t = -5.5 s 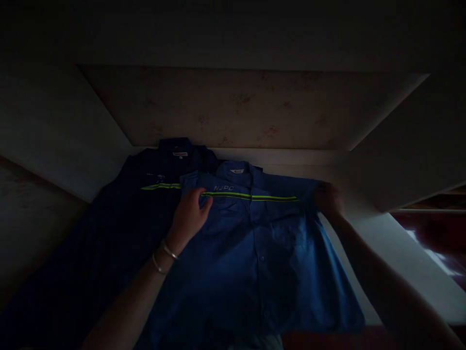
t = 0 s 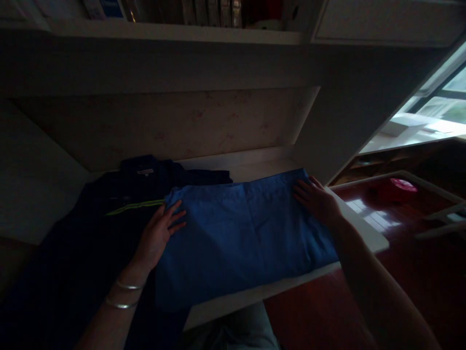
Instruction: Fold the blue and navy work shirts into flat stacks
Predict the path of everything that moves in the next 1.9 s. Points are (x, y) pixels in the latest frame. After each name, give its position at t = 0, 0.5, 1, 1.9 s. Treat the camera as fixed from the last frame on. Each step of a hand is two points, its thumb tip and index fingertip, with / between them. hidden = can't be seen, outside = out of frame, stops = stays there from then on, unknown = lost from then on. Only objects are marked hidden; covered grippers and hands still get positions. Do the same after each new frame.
light blue work shirt: (248, 236) (248, 220) (263, 190) (267, 184)
navy work shirt with chest logos: (95, 253) (95, 253) (95, 253) (123, 266)
left hand: (170, 212)/(170, 199) (220, 218)/(219, 209) (242, 183)/(240, 179) (155, 276)/(154, 276)
right hand: (314, 188)/(312, 175) (264, 202)/(264, 194) (281, 176)/(280, 172) (198, 217)/(199, 209)

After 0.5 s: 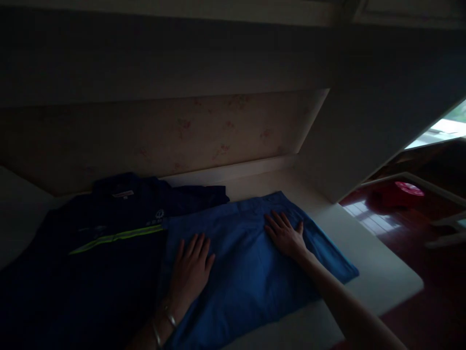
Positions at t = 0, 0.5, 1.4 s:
light blue work shirt: (248, 267) (265, 214) (270, 213)
navy work shirt with chest logos: (98, 277) (98, 277) (85, 331)
left hand: (213, 257)/(212, 241) (239, 204)/(237, 197) outside
right hand: (267, 227)/(266, 216) (284, 192)/(282, 185) (183, 261)/(187, 243)

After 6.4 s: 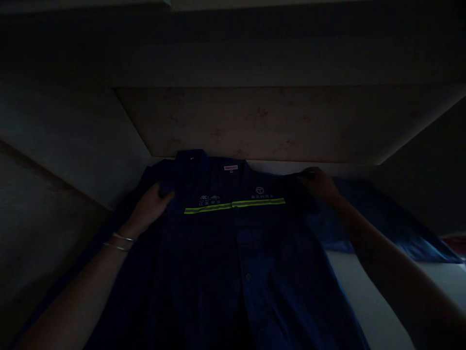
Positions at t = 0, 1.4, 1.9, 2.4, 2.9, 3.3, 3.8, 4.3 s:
navy work shirt with chest logos: (233, 262) (240, 289) (247, 279) (257, 266) (252, 243) (255, 242) (284, 255) (350, 205)
right hand: (298, 177)/(302, 172) outside/(359, 340) unknown

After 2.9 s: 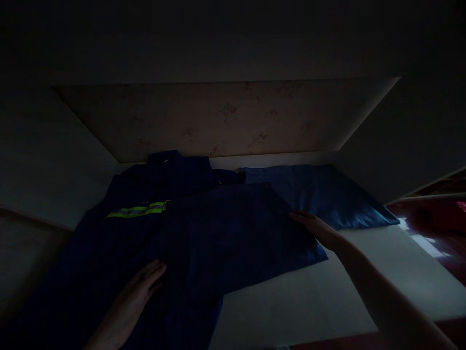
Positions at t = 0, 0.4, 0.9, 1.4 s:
navy work shirt with chest logos: (233, 238) (236, 237) (263, 244) (316, 189)
left hand: (156, 270)/(158, 266) (169, 264)/(171, 262) (218, 235)/(213, 228) (270, 181)/(260, 176)
right hand: (290, 213)/(290, 214) (278, 215)/(278, 211) (304, 213)/(300, 206) (361, 166)/(364, 160)

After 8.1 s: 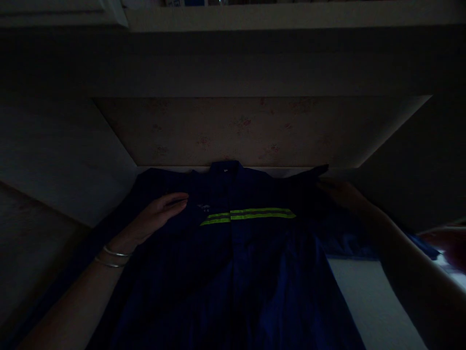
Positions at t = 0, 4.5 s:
navy work shirt with yellow stripe: (233, 262) (341, 215)
left hand: (185, 203)/(186, 195) (269, 199)/(258, 193)

